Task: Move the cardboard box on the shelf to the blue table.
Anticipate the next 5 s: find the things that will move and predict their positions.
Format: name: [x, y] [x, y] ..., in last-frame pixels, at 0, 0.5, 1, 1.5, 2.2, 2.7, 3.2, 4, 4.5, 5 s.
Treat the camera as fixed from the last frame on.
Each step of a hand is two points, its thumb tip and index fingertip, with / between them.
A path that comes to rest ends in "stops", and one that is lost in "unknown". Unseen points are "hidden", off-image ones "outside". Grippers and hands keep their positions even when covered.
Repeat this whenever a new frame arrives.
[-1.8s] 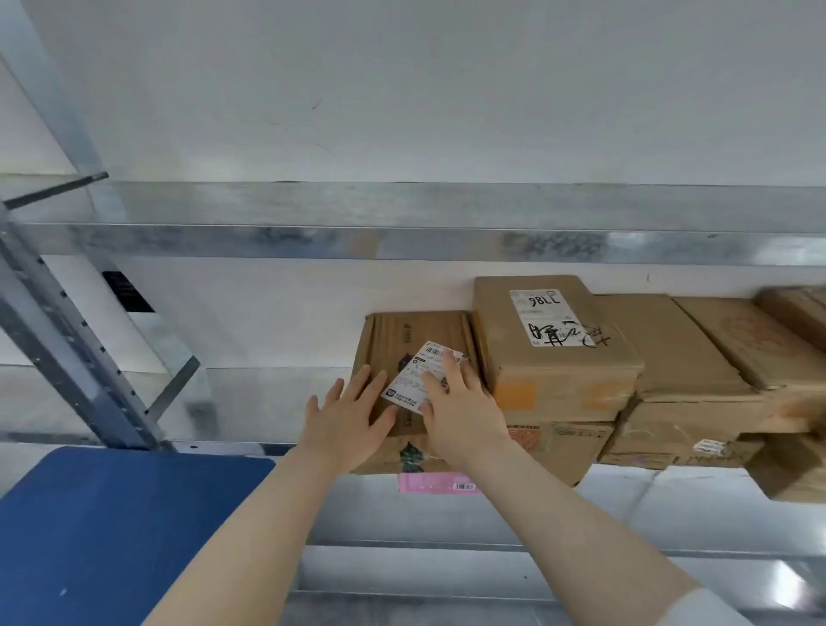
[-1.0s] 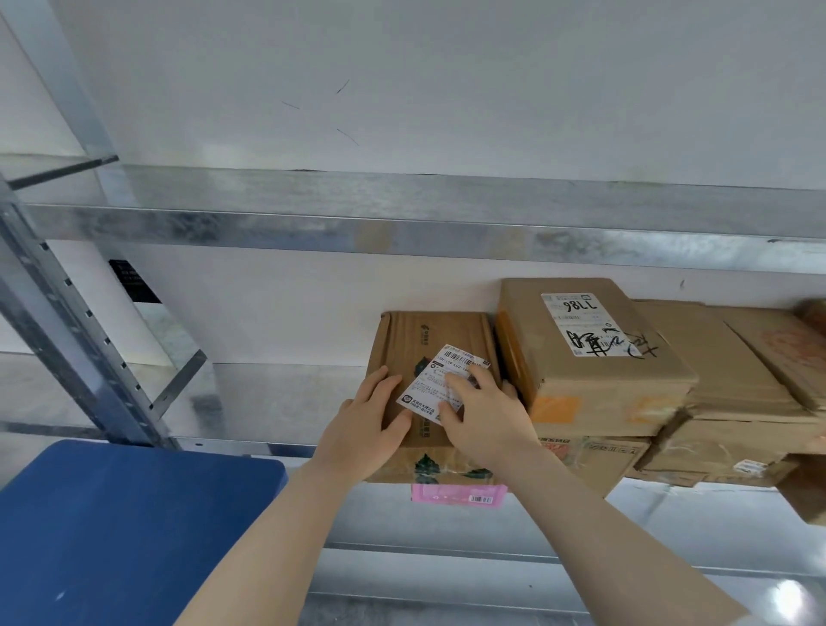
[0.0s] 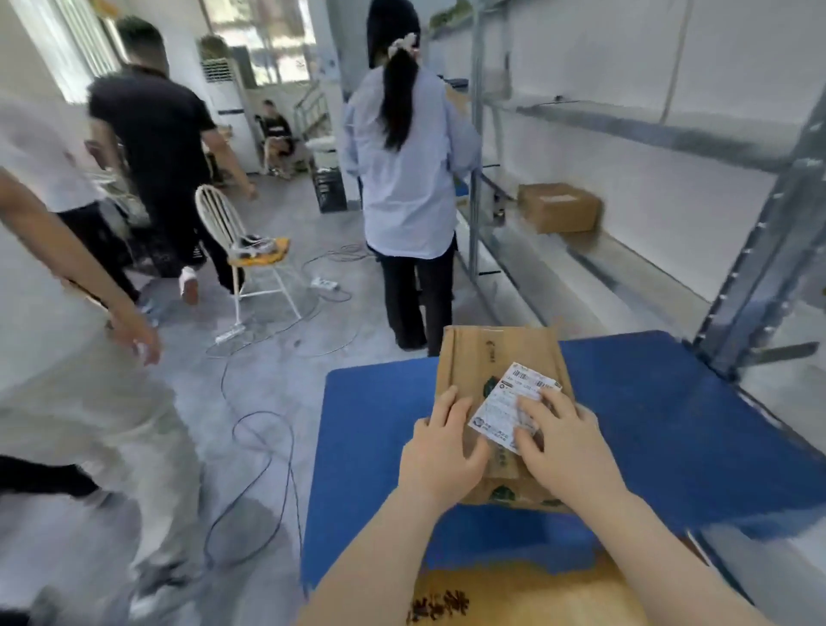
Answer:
flat cardboard box with diagonal label and green print: [501, 410] [367, 393] [365, 392] hidden hidden hidden [357, 390] stops
cardboard box with handwritten 7786 label and orange tape: hidden hidden hidden hidden hidden outside [757, 441] [462, 378] hidden hidden
left hand: [489, 431]/[473, 392] [348, 403]/[338, 378] [346, 406]/[340, 381] [723, 412]/[728, 375] unknown
right hand: [518, 427]/[518, 401] [371, 395]/[375, 379] [370, 397]/[376, 378] outside unknown

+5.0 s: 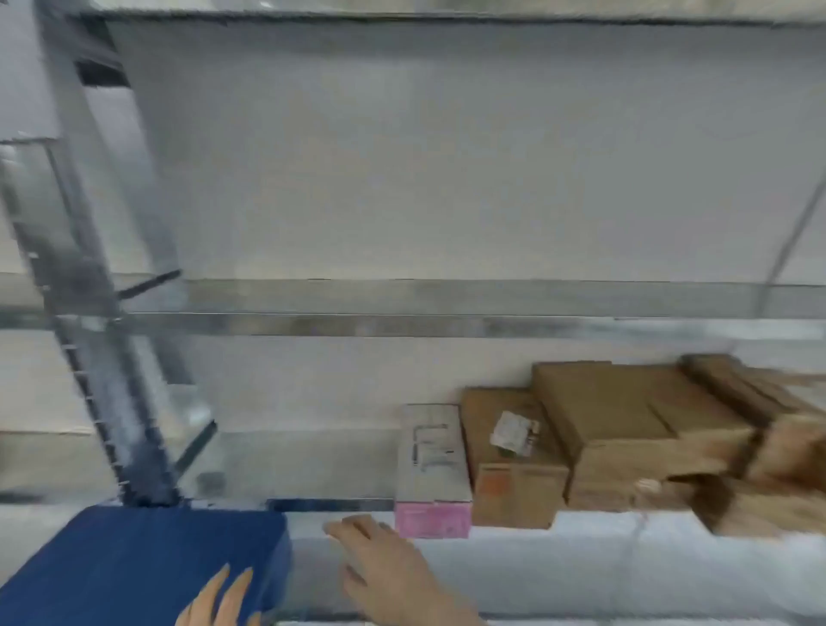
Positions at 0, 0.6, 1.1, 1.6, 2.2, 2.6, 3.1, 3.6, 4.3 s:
plain cardboard box with small side sticker: [604, 416] [604, 416] [595, 416] [618, 409] [517, 441] outside outside outside outside
left hand: [300, 613]/[296, 575] [590, 419]/[572, 394] [588, 411]/[570, 385] [617, 403]/[591, 371] [512, 428]/[470, 394] outside outside outside [193, 575]/[165, 544]
right hand: [339, 570]/[318, 522] [642, 421]/[629, 394] [605, 410]/[597, 383] [633, 400]/[621, 371] [526, 416]/[504, 384] [181, 620]/[147, 565] outside outside [280, 522]/[265, 493]

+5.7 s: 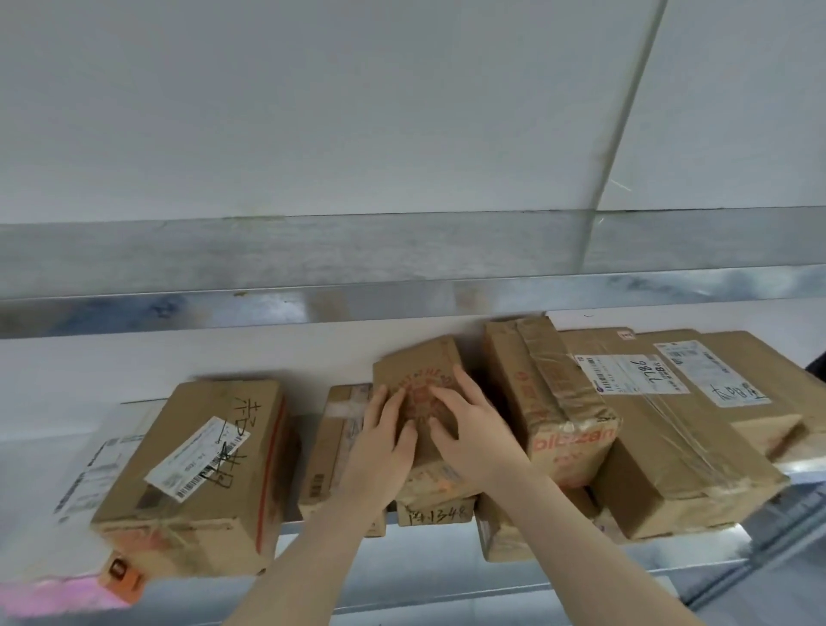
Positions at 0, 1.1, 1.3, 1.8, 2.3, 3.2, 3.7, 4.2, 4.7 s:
cardboard box with round red stamp: [423, 416] outside outside outside outside outside outside stops
left hand: [413, 416]/[406, 381] outside outside outside outside outside outside [391, 475]/[397, 436] [539, 390]/[520, 359]
right hand: [430, 418]/[433, 381] outside outside outside outside outside [24, 510]/[48, 463] [502, 483]/[505, 433] [572, 381]/[559, 353]

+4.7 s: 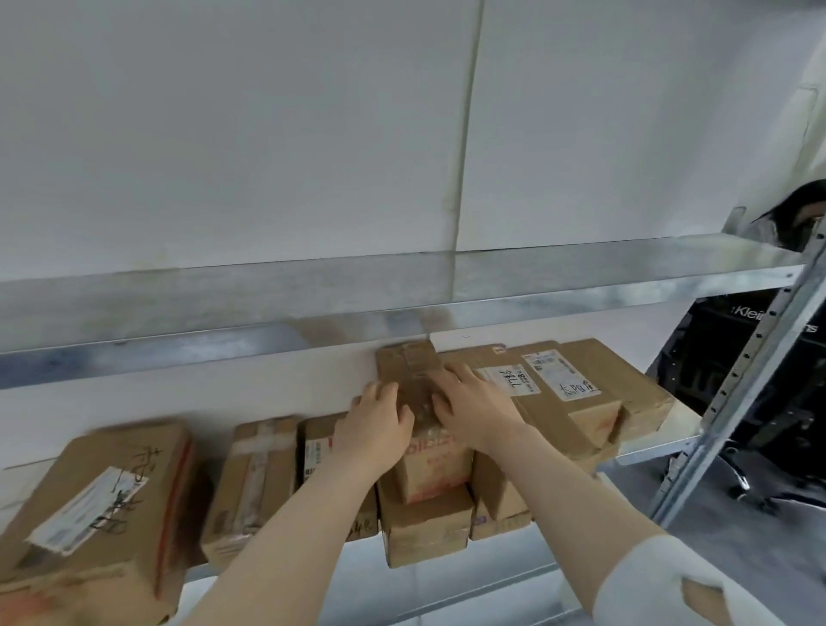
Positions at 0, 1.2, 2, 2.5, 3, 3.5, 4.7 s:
narrow taped cardboard box with red lettering: [423, 416] [59, 496] outside outside outside outside hidden
left hand: [408, 403]/[397, 379] outside outside outside outside outside [456, 462]/[456, 422]
right hand: [436, 393]/[428, 371] [34, 464]/[15, 428] outside outside outside outside [527, 436]/[518, 407]

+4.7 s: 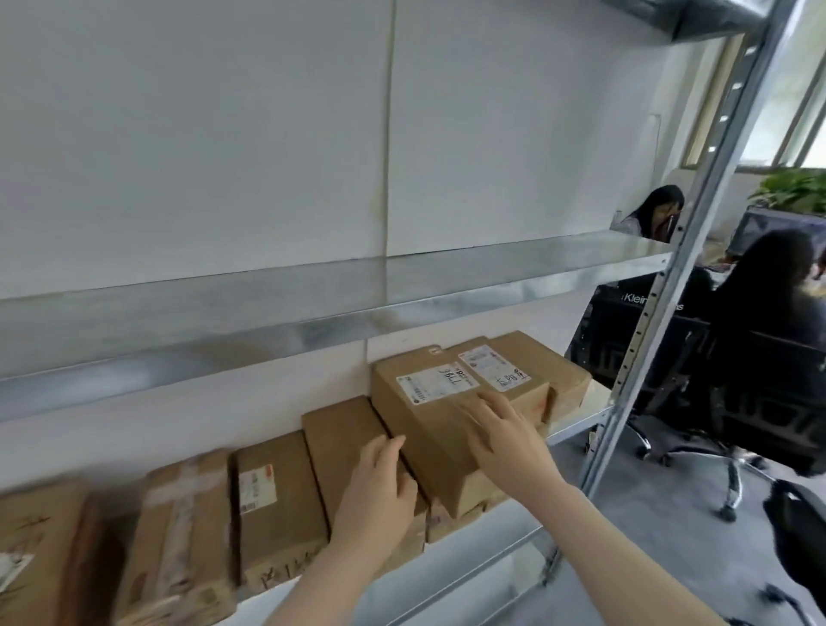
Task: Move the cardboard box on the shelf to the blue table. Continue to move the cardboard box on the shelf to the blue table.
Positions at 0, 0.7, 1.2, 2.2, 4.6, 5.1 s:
long taped cardboard box with 7786 label: [441, 419] [419, 429] outside hidden hidden hidden
left hand: [407, 466]/[402, 426] [419, 441]/[400, 410] outside unknown
right hand: [471, 428]/[460, 401] [441, 447]/[433, 409] outside unknown

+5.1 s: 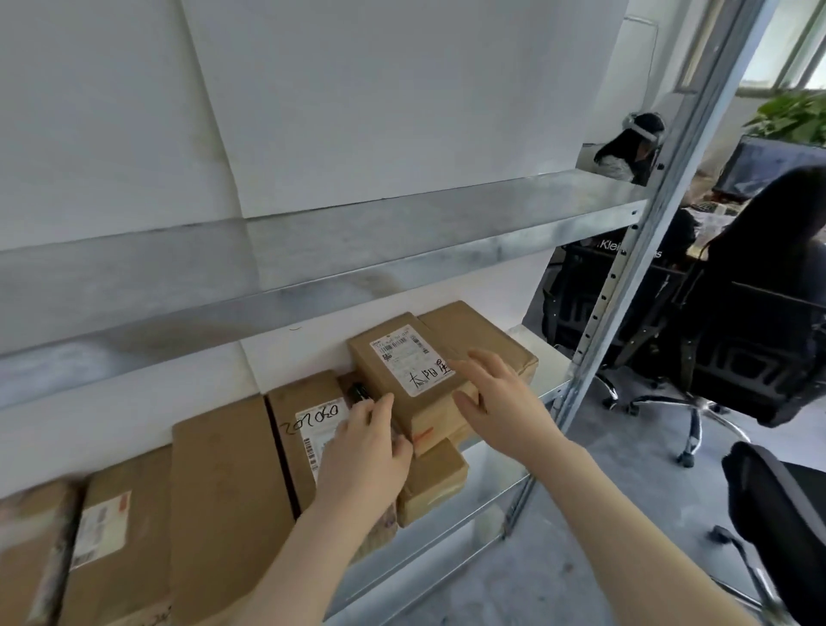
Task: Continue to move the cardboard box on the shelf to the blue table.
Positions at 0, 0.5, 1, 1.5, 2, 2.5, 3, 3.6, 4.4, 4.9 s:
small cardboard box with barcode label and handwriting: [413, 377] [411, 371] [313, 424] hidden hidden hidden hidden hidden hidden hidden
left hand: [404, 428]/[389, 384] [429, 374]/[406, 352] [341, 447]/[297, 414] unknown
right hand: [458, 391]/[448, 359] [435, 370]/[425, 345] [356, 440]/[327, 416] unknown

